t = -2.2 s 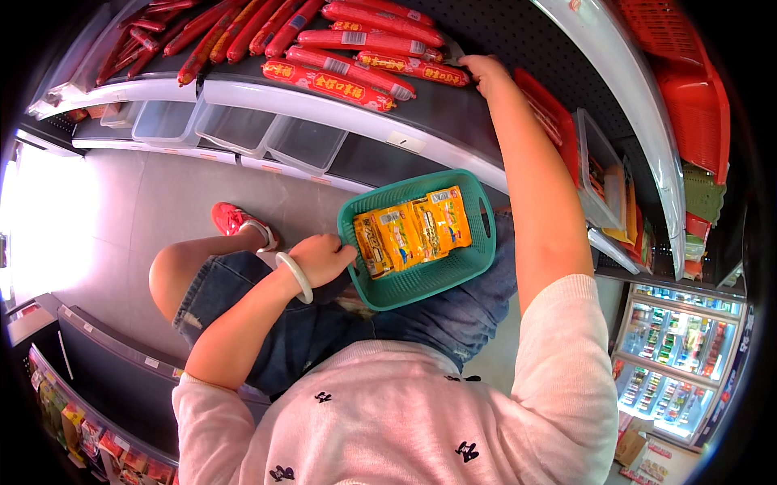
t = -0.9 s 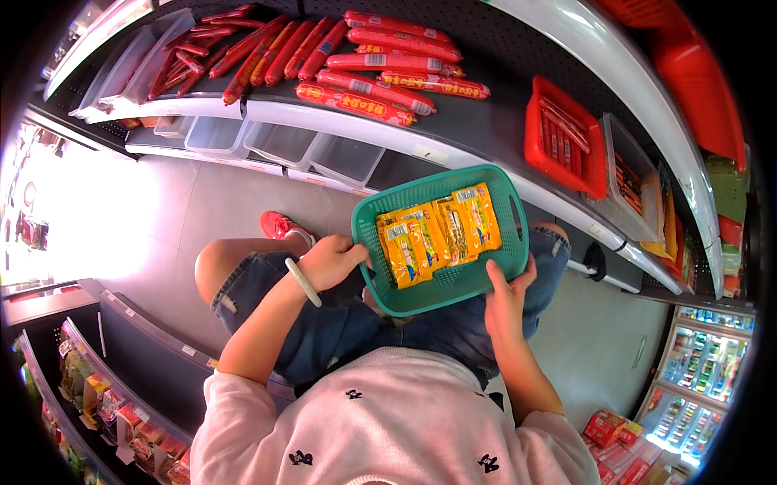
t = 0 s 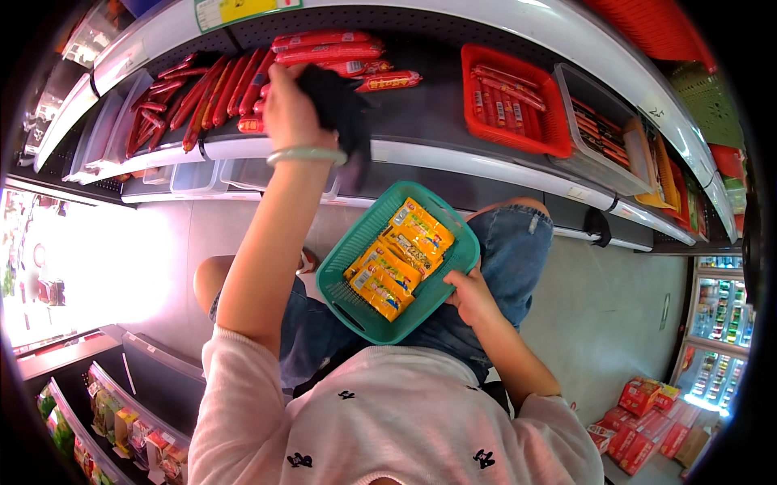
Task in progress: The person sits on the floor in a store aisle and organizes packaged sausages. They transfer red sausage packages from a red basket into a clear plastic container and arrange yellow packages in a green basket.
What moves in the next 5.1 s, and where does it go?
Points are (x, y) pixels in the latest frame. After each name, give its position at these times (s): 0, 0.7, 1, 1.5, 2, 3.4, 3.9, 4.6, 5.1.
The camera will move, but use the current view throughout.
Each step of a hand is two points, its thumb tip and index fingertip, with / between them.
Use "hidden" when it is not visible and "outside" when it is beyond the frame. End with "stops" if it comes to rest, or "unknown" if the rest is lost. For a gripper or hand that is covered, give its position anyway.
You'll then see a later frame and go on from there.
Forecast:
green plastic basket with yellow packets: (398, 262) (405, 262) (403, 262) (402, 260) (404, 258) (403, 84) (399, 74) (405, 71) (406, 72)
black cloth: (340, 112) (398, 116) (352, 100) (434, 79) (401, 64) (355, 188) (257, 124) (239, 104) (197, 177)
red wrapped sausage: (298, 111) (298, 111) (262, 113) (253, 119) stops
red wrapped sausage: (386, 81) (338, 86) (295, 85) (316, 91) (299, 96) (294, 92) stops
left hand: (277, 66)/(306, 66) (421, 109)/(424, 86) (370, 80)/(371, 65) (445, 69)/(442, 57) (399, 43)/(393, 28) (349, 101)/(381, 131) (328, 94)/(323, 58) (320, 89)/(332, 50) (191, 154)/(192, 135)
right hand: (445, 276)/(457, 250) (450, 276)/(463, 251) (449, 277)/(462, 250) (450, 276)/(462, 247) (448, 275)/(462, 249) (428, 172)/(436, 140) (433, 138)/(443, 118) (401, 120)/(410, 106) (362, 204)/(354, 188)

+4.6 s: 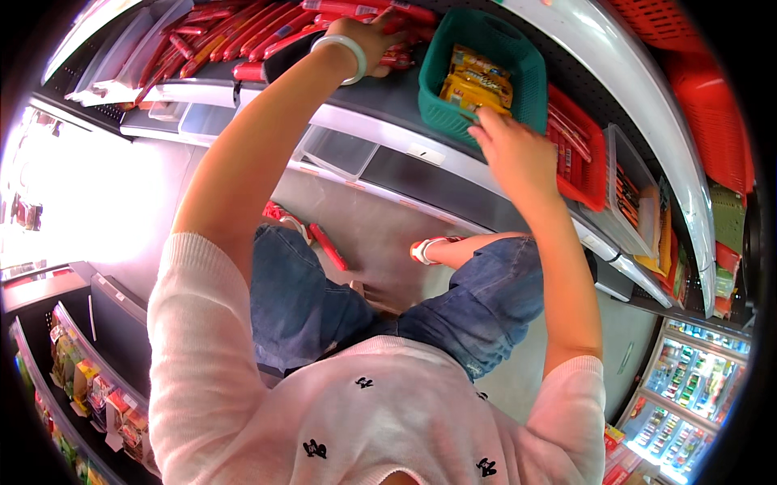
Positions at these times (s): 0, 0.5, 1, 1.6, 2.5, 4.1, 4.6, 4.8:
black cloth: (289, 57) (241, 128) (306, 241) (299, 282) hidden (290, 242) (253, 315) (246, 318)
clear plastic container: (336, 152) (336, 152) (336, 152) (336, 152) (336, 152) (349, 202) (307, 234) (294, 225)
red wrapped sausage: (328, 246) (328, 246) (328, 246) (330, 244) (333, 248) (365, 253) (285, 218) (270, 217)
left hand: (383, 67)/(407, 33) (245, 98)/(247, 76) (339, 277)/(339, 268) (329, 308)/(337, 300) (282, 299)/(280, 288) (294, 208)/(292, 220) (248, 276)/(261, 286) (238, 281)/(251, 291)
right hand: (473, 132)/(485, 121) (409, 202)/(406, 184) (360, 242)/(364, 243) (322, 259)/(325, 260) (320, 255)/(327, 253) (370, 222)/(344, 231) (288, 225)/(289, 210) (270, 233)/(270, 221)

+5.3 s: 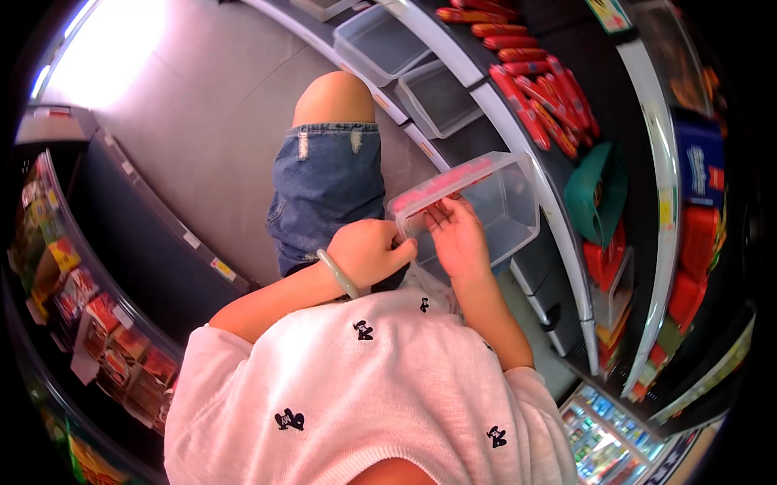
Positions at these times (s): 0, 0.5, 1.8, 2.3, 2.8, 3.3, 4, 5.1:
black cloth: (391, 274) (361, 252) (338, 138) (339, 157) (345, 151) (346, 151) (348, 151) (373, 144)
clear plastic container: (465, 212) (438, 181) (418, 165) (380, 178) (380, 157) (386, 155) (385, 153) (440, 185)
red wrapped sausage: (442, 187) (408, 163) (453, 182) (447, 106) (431, 99) (433, 108) (423, 107) (416, 191)
left hand: (412, 244)/(393, 250) (375, 220)/(360, 231) (375, 128)/(358, 133) (365, 148)/(345, 148) (366, 135)/(350, 138) (369, 134)/(353, 136) (370, 132)/(355, 136) (407, 134)/(392, 140)
right hand: (446, 197)/(445, 188) (411, 164)/(412, 164) (455, 188)/(445, 183) (442, 110)/(451, 102) (431, 110)/(436, 100) (435, 117)/(437, 105) (422, 111)/(429, 105) (431, 214)/(429, 196)

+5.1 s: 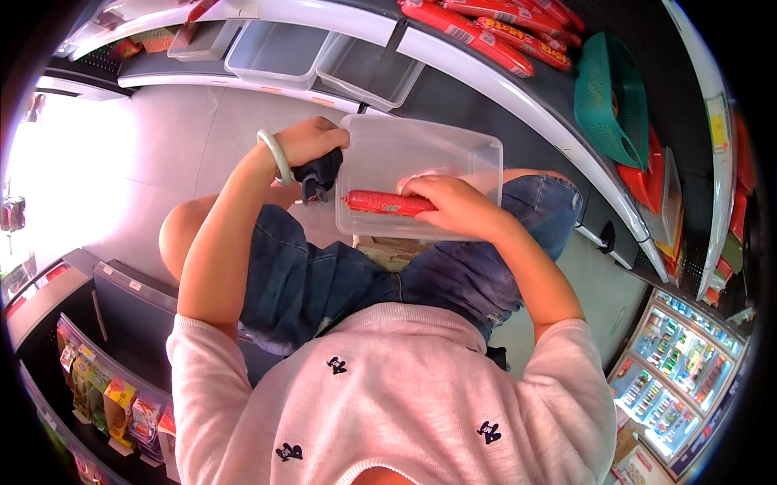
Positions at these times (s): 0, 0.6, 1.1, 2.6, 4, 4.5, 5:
black cloth: (318, 173) (325, 193) (299, 229) (267, 265) hidden hidden hidden
clear plastic container: (419, 178) (427, 194) (451, 224) (426, 204) stops
red wrapped sausage: (391, 204) (400, 228) (415, 264) (483, 267) stops
red wrapped sausage: (469, 36) (469, 36) (469, 36) (400, 205) (405, 220) stops
red wrapped sausage: (524, 42) (524, 42) (524, 42) (524, 42) (492, 81) (392, 192) (406, 195)
red wrapped sausage: (500, 12) (500, 12) (500, 12) (500, 12) (500, 12) (500, 12) (483, 21)
left hand: (348, 143)/(340, 155) (355, 161)/(342, 174) (335, 187)/(320, 198) (297, 231)/(282, 234) (386, 251)/(370, 225) (392, 250)/(380, 205) (388, 242)/(382, 187)
right hand: (423, 217)/(412, 198) (420, 234)/(416, 216) (451, 271)/(448, 244) (434, 222)/(454, 199) (539, 133)/(542, 100) (424, 203)/(425, 190) (504, 36)/(507, 20)

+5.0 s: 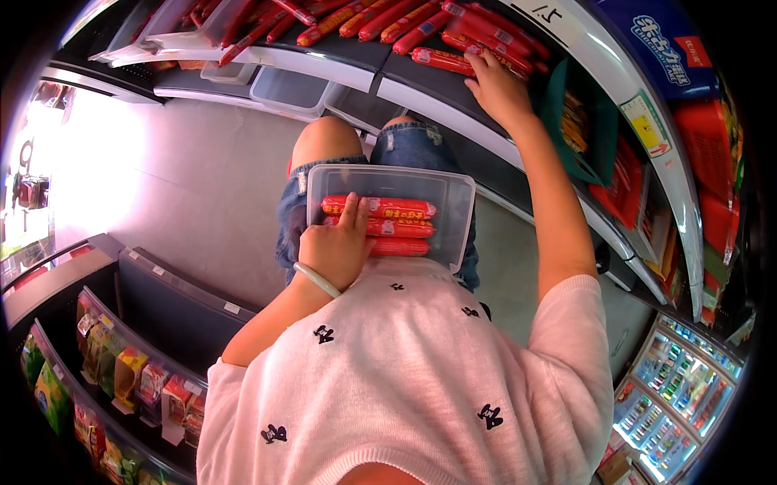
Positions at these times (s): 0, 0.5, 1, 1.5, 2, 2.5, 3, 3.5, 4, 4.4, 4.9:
black cloth: hidden hidden hidden hidden (259, 260) (290, 233) (291, 237) (291, 238) (384, 239) (337, 235) (350, 173)
red wrapped sausage: (452, 62) (367, 194) (375, 186) stops
red wrapped sausage: (476, 47) (476, 47) (476, 47) (476, 49) (477, 73) (362, 251) (377, 249) (374, 248) (388, 251) (401, 255) (401, 255)
red wrapped sausage: hidden (486, 47) (486, 47) (486, 47) (486, 47) (486, 47) (481, 37) (464, 43) (416, 242) (411, 228) (399, 140)
left hand: (366, 243)/(361, 201) (368, 248)/(356, 213) (371, 248)/(355, 197) (369, 243)/(356, 199) (272, 234)/(277, 229) (339, 270)/(339, 256) (355, 265)/(350, 252) (334, 261)/(330, 252) (386, 256)/(382, 206) (338, 235)/(338, 202) (307, 157)/(343, 135)
right hand: (469, 73)/(473, 59) (402, 208)/(402, 176) (390, 199)/(391, 180) (486, 57)/(498, 45) (485, 107)/(499, 89) (387, 268)/(384, 247) (493, 36)/(504, 25) (485, 80)/(495, 65) (404, 254)/(404, 224) (417, 245)/(423, 192) (430, 164)/(416, 153)

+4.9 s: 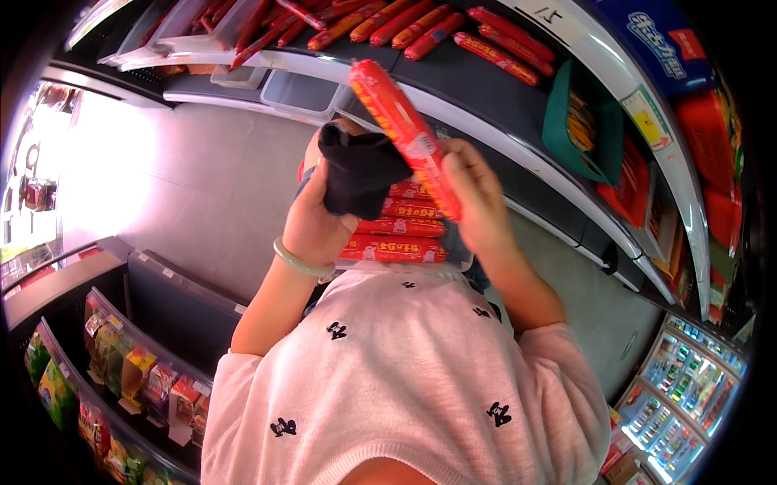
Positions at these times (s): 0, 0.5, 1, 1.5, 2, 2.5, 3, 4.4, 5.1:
black cloth: (359, 171) (365, 165) (489, 235) (532, 192) (508, 192) (475, 193) (508, 173) hidden (460, 201)
red wrapped sausage: (407, 136) (421, 146) (321, 121) (415, 228) (413, 227) (419, 228) hidden hidden hidden
red wrapped sausage: (495, 58) (495, 58) (495, 58) (495, 58) (478, 48) (432, 168) (409, 233) (390, 229) hidden
red wrapped sausage: (516, 50) (516, 50) (516, 50) (516, 50) (516, 50) (516, 50) (516, 50) (441, 97) (400, 234)
left hand: (317, 156)/(352, 135) (365, 186)/(353, 167) (304, 142)/(318, 121) (391, 236)/(394, 218) (388, 231)/(394, 208) (397, 208)/(385, 171) (380, 270)/(383, 233) (322, 181)/(333, 158) (392, 269)/(399, 217)
right hand: (437, 159)/(424, 150) (392, 190)/(411, 154) (490, 197)/(487, 208) (530, 151)/(529, 145) (496, 56)/(497, 42) (451, 180)/(441, 156) (463, 199)/(467, 201) (479, 104)/(471, 75) (430, 217)/(436, 213)

